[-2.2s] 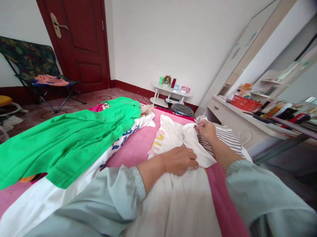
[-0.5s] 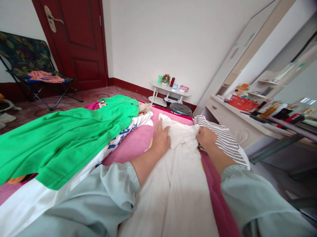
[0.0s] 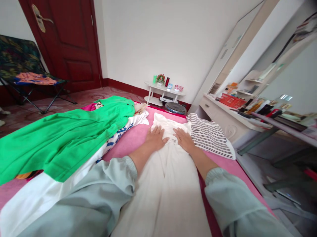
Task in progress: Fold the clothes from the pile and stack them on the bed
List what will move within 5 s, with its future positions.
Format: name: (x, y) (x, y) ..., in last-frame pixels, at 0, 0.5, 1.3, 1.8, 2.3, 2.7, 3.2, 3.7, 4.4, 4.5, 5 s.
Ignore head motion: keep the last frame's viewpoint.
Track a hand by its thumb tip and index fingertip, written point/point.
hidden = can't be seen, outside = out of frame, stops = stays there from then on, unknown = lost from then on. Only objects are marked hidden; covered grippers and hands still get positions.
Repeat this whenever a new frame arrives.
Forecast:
white T-shirt with yellow and pink letters: (167, 170) (166, 193) (171, 178) (176, 196) (171, 202) (170, 202) outside (166, 164) (172, 159) stops
left hand: (169, 138)/(164, 130) (164, 169)/(167, 153) (200, 224)/(209, 219) outside (117, 226)/outside (127, 235)/outside outside/(138, 231) (156, 145)/(154, 135) (186, 193)/(183, 166) stops
right hand: (175, 135)/(174, 129) (188, 188)/(183, 168) outside outside outside outside outside (190, 154)/(190, 147) (195, 146)/(194, 144) (195, 145)/(192, 145) (192, 139)/(196, 141)

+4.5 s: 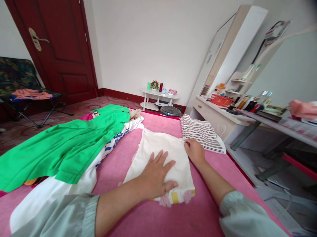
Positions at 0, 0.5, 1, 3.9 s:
white T-shirt with yellow and pink letters: (167, 161) (168, 159) (159, 152) (161, 165)
left hand: (178, 187)/(175, 162) (178, 187)/(175, 163) (178, 185)/(175, 161) outside
right hand: (187, 143)/(184, 143) (184, 138)/(187, 139) (170, 145)/(169, 136) (196, 159)/(196, 148)

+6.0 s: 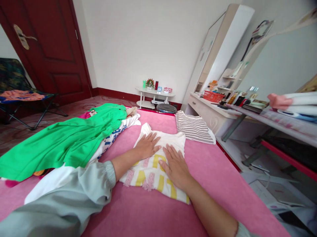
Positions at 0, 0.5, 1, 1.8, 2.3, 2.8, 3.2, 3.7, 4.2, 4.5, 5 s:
white T-shirt with yellow and pink letters: (158, 159) (157, 159) (158, 159) (170, 155) (164, 159) (170, 155) (198, 113) (191, 125) (197, 125) (195, 126) (195, 123)
left hand: (161, 147)/(160, 138) (147, 153)/(146, 141) (140, 149)/(135, 142) (172, 183)/(179, 176) (147, 156)/(156, 151) (172, 181)/(180, 174) (154, 154)/(158, 148) (153, 152)/(157, 146) stops
right hand: (161, 161)/(164, 148) (166, 160)/(165, 151) (179, 155)/(184, 151) (175, 148)/(171, 144) (175, 159)/(173, 146) (172, 155)/(170, 152) (202, 111)/(199, 112) (203, 124)/(203, 123) (208, 126)/(210, 124) (193, 119)/(193, 117) (176, 114)/(178, 109)

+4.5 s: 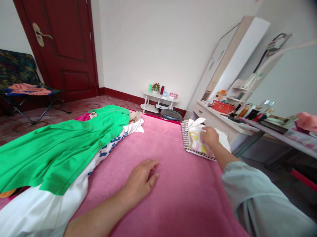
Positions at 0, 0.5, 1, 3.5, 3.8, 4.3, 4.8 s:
white T-shirt with yellow and pink letters: (206, 140) (203, 136) (201, 138) (247, 186) stops
green T-shirt: (62, 148) (62, 148) (62, 148) (145, 235) (129, 186) (136, 187) (143, 189)
left hand: (156, 174)/(161, 164) (155, 173)/(160, 163) (154, 173)/(160, 163) (179, 185)/(185, 180) (121, 137)/(124, 132) (125, 146)/(124, 135) (137, 163)/(142, 150)
right hand: (203, 132)/(203, 129) (184, 123)/(186, 118) (203, 137)/(209, 133) unknown

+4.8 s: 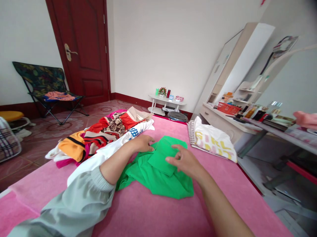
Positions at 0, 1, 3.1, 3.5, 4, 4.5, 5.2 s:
green T-shirt: (158, 168) (166, 144) (178, 168) (185, 168) (168, 144) (174, 150) (175, 151)
left hand: (152, 150)/(155, 142) (132, 115)/(130, 115) (148, 155)/(150, 142) (151, 141)/(154, 134) (155, 148)/(158, 149) unknown
right hand: (169, 159)/(171, 149) (237, 144)/(239, 142) (193, 147)/(195, 151) (200, 148)/(200, 149) (171, 167)/(165, 160) (211, 159)/(204, 151) (199, 160)/(199, 151)

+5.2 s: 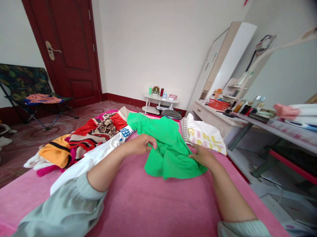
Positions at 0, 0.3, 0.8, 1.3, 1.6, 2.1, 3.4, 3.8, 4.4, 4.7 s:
green T-shirt: (167, 148) (166, 144) (164, 179) (155, 177) (161, 168) (159, 168) (154, 161) (157, 161) (156, 168) (156, 168)
left hand: (150, 151)/(156, 152) (140, 122)/(140, 118) (126, 149)/(129, 148) (160, 169)/(165, 163) (167, 151)/(164, 143) unknown
right hand: (191, 155)/(191, 147) (189, 142)/(186, 137) (219, 183)/(212, 175) (192, 158)/(189, 156) (181, 136)/(181, 131) (179, 132)/(176, 129) (176, 143)/(173, 143) (176, 143)/(173, 143) (176, 143)/(173, 143) (175, 146)/(173, 143)

